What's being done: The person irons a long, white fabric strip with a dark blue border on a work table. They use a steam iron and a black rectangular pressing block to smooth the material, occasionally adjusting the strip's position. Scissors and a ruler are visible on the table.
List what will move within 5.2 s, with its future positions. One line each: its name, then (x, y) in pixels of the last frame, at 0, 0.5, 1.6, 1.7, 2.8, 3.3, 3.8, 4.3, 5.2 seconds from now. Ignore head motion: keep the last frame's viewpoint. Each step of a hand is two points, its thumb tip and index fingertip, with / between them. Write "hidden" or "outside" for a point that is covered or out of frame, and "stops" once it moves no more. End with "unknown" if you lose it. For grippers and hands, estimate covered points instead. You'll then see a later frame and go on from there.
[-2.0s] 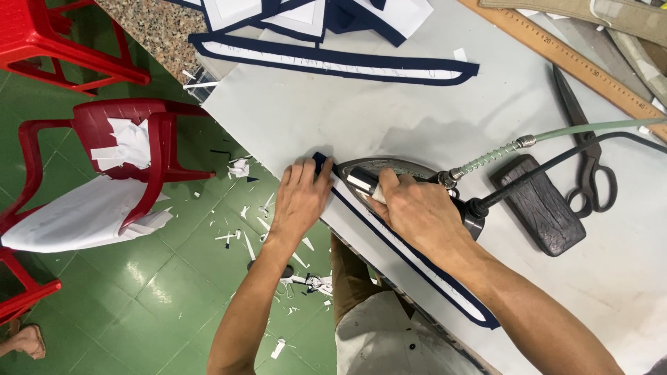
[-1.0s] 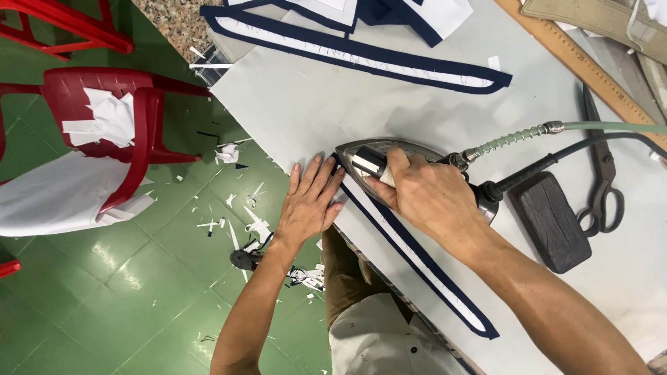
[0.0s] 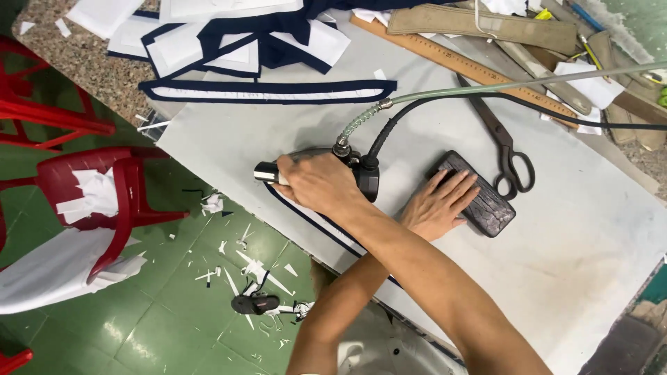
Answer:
steam iron: (321, 175) (328, 173) (334, 172) (334, 172) (338, 181) (337, 185) (426, 256) (403, 242) (395, 238)
black rectangular pressing block: (472, 194) (433, 187) (446, 186) (443, 191) (198, 183) (252, 146) (323, 202) (284, 175) (305, 193)
left hand: (461, 219)/(475, 188) (429, 208)/(429, 185) (452, 208)/(458, 175) (452, 205)/(456, 179) (194, 198)/(193, 184) (262, 171)/(267, 138) (315, 222)/(340, 198) (282, 198)/(297, 162) (300, 216)/(317, 178)
right hand: (276, 184)/(293, 176) (278, 189)/(296, 176) (279, 187)/(296, 172) (278, 188)/(296, 173) (282, 189)/(298, 170) (286, 189)/(303, 176) (403, 270)/(408, 245) (380, 252)/(395, 232) (383, 267)/(399, 249)

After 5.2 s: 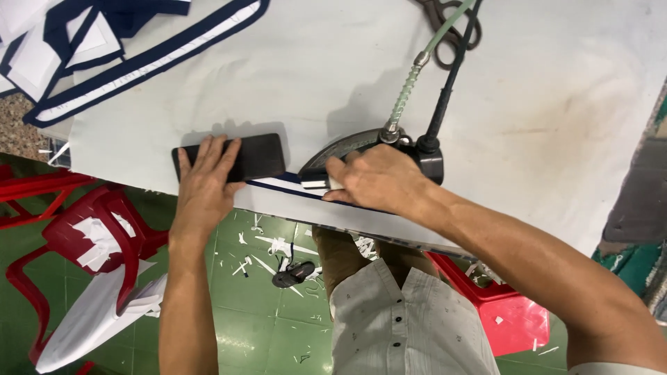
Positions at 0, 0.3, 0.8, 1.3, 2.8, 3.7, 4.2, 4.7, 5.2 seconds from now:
steam iron: (373, 167) (434, 168) (453, 196) (519, 201) (541, 145) stops
black rectangular pressing block: (229, 159) (293, 172) (332, 176) (414, 198) (340, 85) stops
long white strip with navy border: (292, 187) (292, 187) (292, 187) (292, 187) (281, 173) (188, 90) (169, 82) stops
wide white fabric piece with navy edge: outside outside outside outside outside outside (117, 31) (304, 161) (391, 226)
left hand: (244, 184)/(239, 139) (302, 194)/(307, 152) (338, 195)/(343, 158) (408, 219)/(427, 186) (340, 187)/(326, 153) (102, 98)/(89, 84) (141, 78)/(180, 75) (261, 144)/(248, 134) (344, 201)/(361, 179)
right hand: (331, 201)/(344, 176) (401, 204)/(417, 175) (440, 228)/(451, 207) (532, 217)/(557, 196) (379, 155)/(387, 125) (208, 43)/(209, 20) (182, 57)/(177, 56) (368, 176)/(362, 163) (381, 168)/(382, 162)

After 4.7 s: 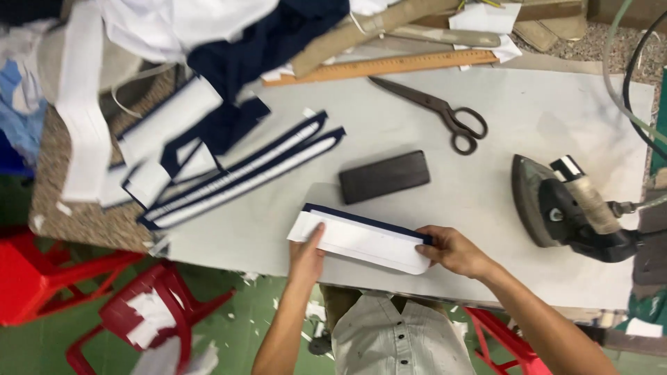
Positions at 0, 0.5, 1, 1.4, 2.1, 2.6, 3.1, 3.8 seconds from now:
steam iron: (568, 208) (568, 208) (568, 208) (568, 208) (552, 200) (462, 229) (466, 237) (468, 238)
wide white fabric piece with navy edge: (361, 239) (449, 292) (377, 255) (378, 242) (387, 244) stops
left hand: (321, 226)/(308, 217) (405, 273)/(412, 251) (354, 246)/(338, 246) (415, 255)/(427, 239) (406, 270)/(429, 254) (417, 268)/(431, 254) (413, 266)/(421, 254) (384, 228)/(388, 216)
right hand: (416, 247)/(408, 236) (433, 244)/(433, 240) (423, 267)/(419, 254) (439, 259)/(431, 249) (567, 201)/(572, 188) (459, 244)/(462, 214) (458, 259)/(463, 242) (454, 261)/(459, 239)

